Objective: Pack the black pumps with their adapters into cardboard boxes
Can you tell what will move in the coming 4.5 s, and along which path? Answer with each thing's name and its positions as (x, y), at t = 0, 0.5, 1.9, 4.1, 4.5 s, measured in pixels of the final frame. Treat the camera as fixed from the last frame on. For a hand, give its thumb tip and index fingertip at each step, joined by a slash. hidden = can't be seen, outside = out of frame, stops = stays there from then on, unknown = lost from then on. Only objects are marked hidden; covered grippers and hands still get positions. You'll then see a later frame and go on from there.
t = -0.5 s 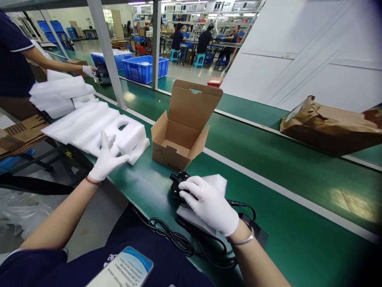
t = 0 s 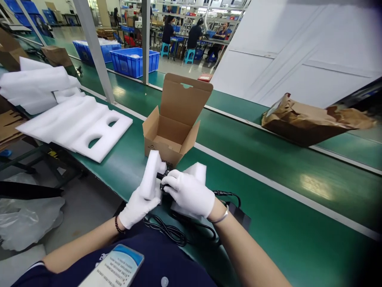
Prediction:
black pump: (168, 180) (172, 184) (187, 189) (172, 123) (171, 130)
white foam insert: (192, 185) (195, 182) (197, 203) (189, 120) hidden
white foam insert: (150, 175) hidden (166, 183) (157, 114) hidden
right hand: (165, 187)/(164, 186) (162, 194)/(165, 193) unknown

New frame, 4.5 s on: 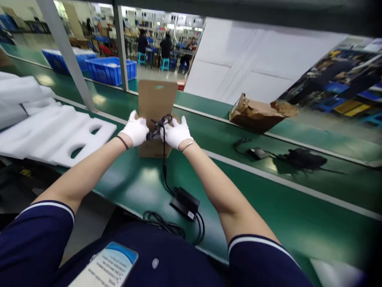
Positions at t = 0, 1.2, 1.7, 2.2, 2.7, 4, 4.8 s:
black pump: (155, 132) (164, 157) stops
black power adapter with cord: (185, 203) hidden (164, 129) hidden hidden hidden hidden

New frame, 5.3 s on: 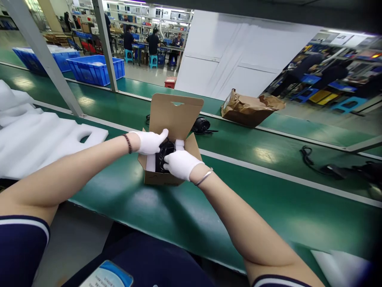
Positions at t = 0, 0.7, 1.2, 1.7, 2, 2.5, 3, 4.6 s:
brown cardboard box: (169, 148) (169, 148) (169, 148) (169, 148) (173, 149) (177, 148) (174, 159) (175, 154)
left hand: (157, 151)/(165, 131) (160, 156)/(164, 149) (156, 163)/(162, 151) (159, 133)/(162, 132) (153, 180)/(155, 140) (159, 177)/(172, 163) (164, 163)/(144, 142) (169, 173)/(157, 164)
right hand: (165, 165)/(168, 168) (166, 176)/(169, 166) (167, 171)/(166, 147) (167, 172)/(161, 145) (164, 172)/(160, 144) (197, 142)/(204, 125) (191, 157)/(184, 147) (176, 167)/(175, 159)

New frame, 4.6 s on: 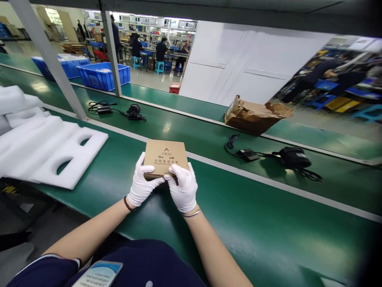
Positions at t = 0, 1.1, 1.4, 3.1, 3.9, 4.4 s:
brown cardboard box: (165, 160) (204, 134) (132, 107) stops
brown cardboard box: hidden outside hidden (186, 197) (186, 225) (167, 176)
left hand: (161, 179)/(149, 170) (210, 160)/(203, 144) (213, 168)/(207, 152) (187, 220)/(172, 197) (168, 263)/(191, 228) (144, 195)/(152, 168)
right hand: (168, 174)/(168, 165) outside outside (199, 202)/(204, 200) outside/(201, 233) (219, 219)/(212, 192)

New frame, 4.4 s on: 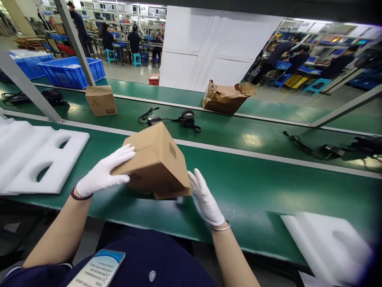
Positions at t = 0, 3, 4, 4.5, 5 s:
brown cardboard box: (154, 162) (126, 136) stops
white foam insert: (334, 247) (293, 190) (268, 197) stops
black power adapter with cord: (334, 151) (334, 151) (278, 133) (254, 139) (203, 168)
right hand: (200, 187)/(194, 168) (264, 190)/(272, 201) (238, 137)/(241, 137) (238, 131)/(236, 134) (181, 203)/(179, 200)

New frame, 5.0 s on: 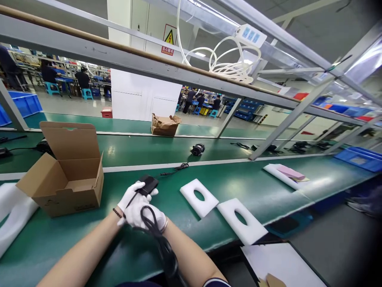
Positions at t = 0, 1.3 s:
black pump: (198, 150) (175, 142)
black power adapter with cord: (147, 187) (147, 218)
left hand: (142, 181)/(151, 182) (142, 194)/(139, 179)
right hand: (133, 230)/(135, 228) (182, 142)/(177, 142)

